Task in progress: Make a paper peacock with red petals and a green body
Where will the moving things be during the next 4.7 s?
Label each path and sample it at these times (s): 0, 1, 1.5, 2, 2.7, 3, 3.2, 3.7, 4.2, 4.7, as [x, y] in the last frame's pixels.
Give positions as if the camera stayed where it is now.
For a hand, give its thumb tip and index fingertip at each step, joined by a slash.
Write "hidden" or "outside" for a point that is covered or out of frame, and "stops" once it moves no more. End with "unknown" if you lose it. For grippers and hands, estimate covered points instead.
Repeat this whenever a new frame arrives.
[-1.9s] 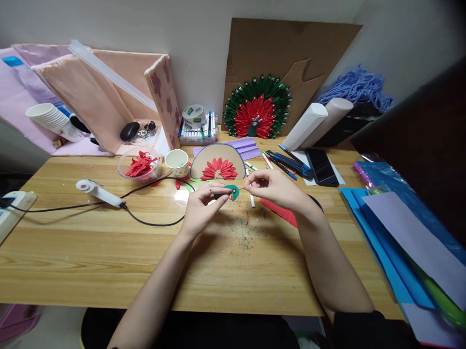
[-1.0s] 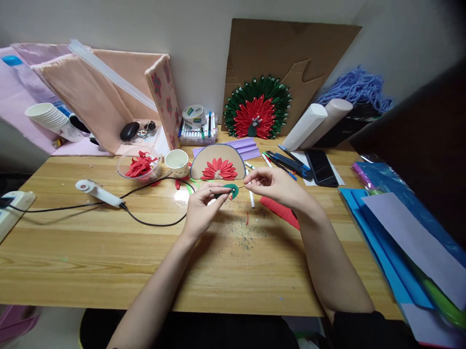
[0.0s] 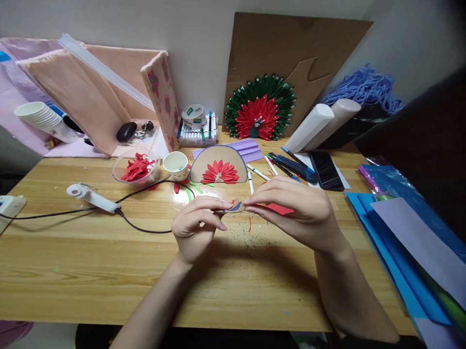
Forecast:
green paper peacock body: [233, 207] [230, 203] [226, 197] [230, 215] [227, 217] [226, 217] [226, 218] [228, 219] [228, 220] [229, 213]
left hand: [222, 212]/[226, 230] [224, 207]/[223, 223] [229, 200]/[214, 192] [223, 191]/[228, 194] [225, 195]/[226, 198] [226, 197]/[226, 200] [226, 198]/[226, 202] [227, 199]/[225, 204] [230, 202]/[228, 206] [223, 192]/[227, 196]
right hand: [253, 209]/[243, 209] [252, 207]/[244, 194] [231, 196]/[235, 198] [234, 209]/[234, 209] [229, 212]/[231, 213] [230, 213]/[230, 211] [229, 213]/[229, 212] [229, 213]/[230, 214] [229, 213]/[229, 214] [232, 208]/[233, 208]

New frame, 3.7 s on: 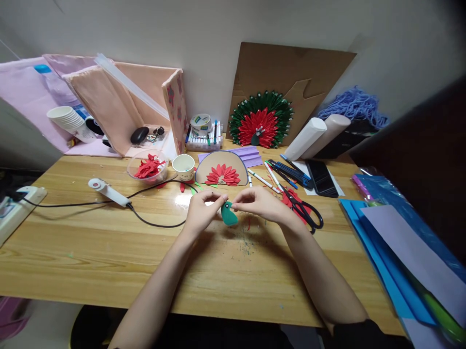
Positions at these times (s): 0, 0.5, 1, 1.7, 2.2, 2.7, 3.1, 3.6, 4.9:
green paper peacock body: [229, 214] [230, 215] [231, 208] [235, 203] [238, 208] [240, 211] [239, 211] [235, 202] [229, 200]
left hand: [230, 196]/[228, 201] [232, 199]/[230, 203] [226, 190]/[229, 195] [230, 206]/[238, 200] [231, 212]/[240, 204] [233, 214]/[242, 208] [236, 214]/[243, 209] [238, 207]/[240, 206] [234, 197]/[231, 200]
right hand: [231, 208]/[232, 210] [231, 208]/[231, 210] [234, 203]/[235, 205] [248, 205]/[246, 198] [248, 213]/[245, 210] [250, 216]/[247, 214] [250, 214]/[249, 212] [245, 204]/[244, 196] [256, 169]/[256, 170]

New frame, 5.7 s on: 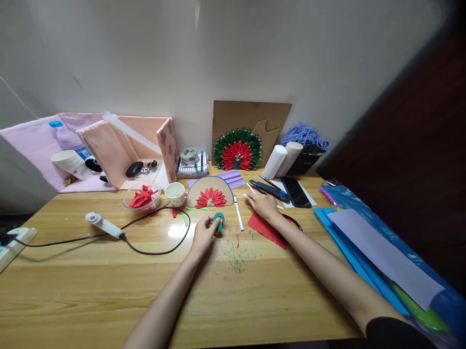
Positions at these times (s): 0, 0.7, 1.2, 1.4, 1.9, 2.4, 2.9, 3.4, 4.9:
green paper peacock body: [218, 221] [225, 229] stops
left hand: [222, 217]/[221, 223] [228, 227]/[224, 226] [231, 229]/[228, 226] stops
right hand: [246, 197]/[247, 198] [248, 215]/[242, 213] [242, 225]/[240, 218] [243, 227]/[242, 222] [240, 230]/[238, 227] [240, 231]/[238, 228] [241, 230]/[238, 228] [241, 229]/[238, 227] [243, 226]/[241, 225]

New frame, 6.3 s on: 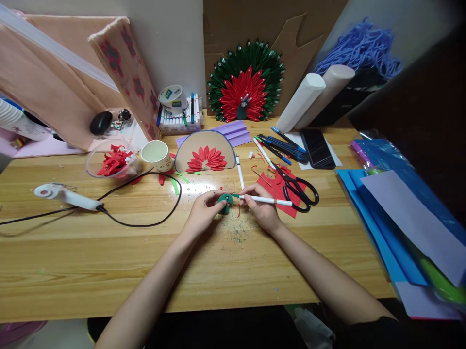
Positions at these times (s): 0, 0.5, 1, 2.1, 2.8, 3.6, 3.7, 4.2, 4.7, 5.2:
white marker with green tip: [264, 200] [262, 197] [266, 198] [268, 206] [269, 204] [269, 205] [269, 205] [269, 210] stops
right hand: [243, 195]/[241, 195] [243, 194]/[241, 198] [246, 195]/[243, 195] [245, 200]/[241, 196] [246, 198]/[242, 195] [247, 198]/[244, 194] [248, 199]/[245, 194] [249, 202]/[246, 197] stops

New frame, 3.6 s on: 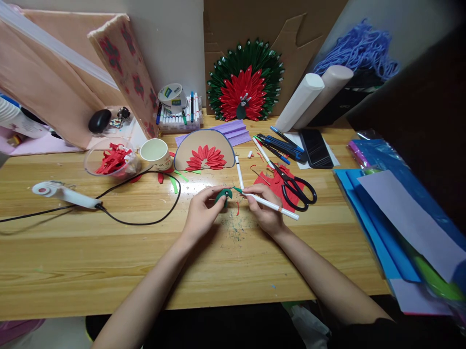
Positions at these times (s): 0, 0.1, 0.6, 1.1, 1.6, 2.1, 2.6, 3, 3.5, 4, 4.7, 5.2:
green paper peacock body: [224, 196] [223, 196] [224, 194] [224, 194] [224, 194] [225, 193] [224, 193] [225, 201] [227, 203] [226, 197] [239, 187] [264, 169]
white marker with green tip: [268, 204] [268, 204] [268, 208] [267, 212] [267, 210] [266, 212] [270, 209] [271, 210] [268, 207] [279, 194] [269, 191] [294, 180]
left hand: [229, 197]/[230, 189] [227, 197]/[231, 189] [224, 199]/[234, 187] [224, 199]/[234, 187] [224, 198]/[234, 187] [224, 198]/[234, 187] [226, 198]/[234, 187] [224, 198]/[226, 188] [225, 203]/[229, 193] [230, 197]/[228, 192] [196, 179]/[202, 190] [143, 171]/[119, 163]
right hand: [246, 197]/[243, 192] [247, 197]/[245, 192] [248, 200]/[245, 195] [248, 202]/[245, 197] [248, 202]/[245, 196] [247, 203]/[243, 197] [252, 199]/[249, 192] [253, 201]/[249, 194] [248, 201]/[245, 195] [264, 184]/[257, 181] [248, 186]/[253, 184] [276, 171]/[280, 169]

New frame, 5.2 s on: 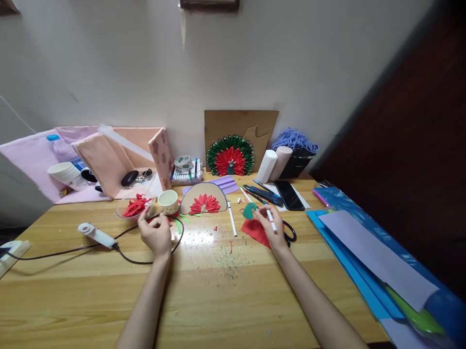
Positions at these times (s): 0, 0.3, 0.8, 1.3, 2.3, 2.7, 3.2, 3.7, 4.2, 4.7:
green paper peacock body: [249, 211] [226, 231] [218, 232] [217, 236] stops
white marker with green tip: [271, 219] [247, 232] [254, 221] [254, 229] [242, 224] [242, 200] [222, 218] [227, 221] [231, 230] [229, 232]
small white marker cap: [239, 201] [239, 201] [239, 201] [239, 201] [239, 201] [229, 209] [213, 223] [207, 223] [219, 235] [220, 233]
left hand: [164, 212]/[149, 207] [218, 228]/[220, 225] [219, 232]/[214, 225] [201, 223]/[203, 223] [207, 225]/[210, 225] [208, 226]/[212, 226] [216, 224]/[221, 229] [208, 223]/[208, 235] [218, 235]/[218, 244] [216, 232]/[220, 240]
right hand: [256, 212]/[260, 211] [233, 228]/[236, 228] [246, 216]/[244, 214] [246, 221]/[241, 217] [242, 219]/[239, 214] [238, 201]/[240, 197] [215, 227]/[213, 226] [225, 220]/[221, 223] [232, 231]/[228, 235] [226, 230]/[226, 233]

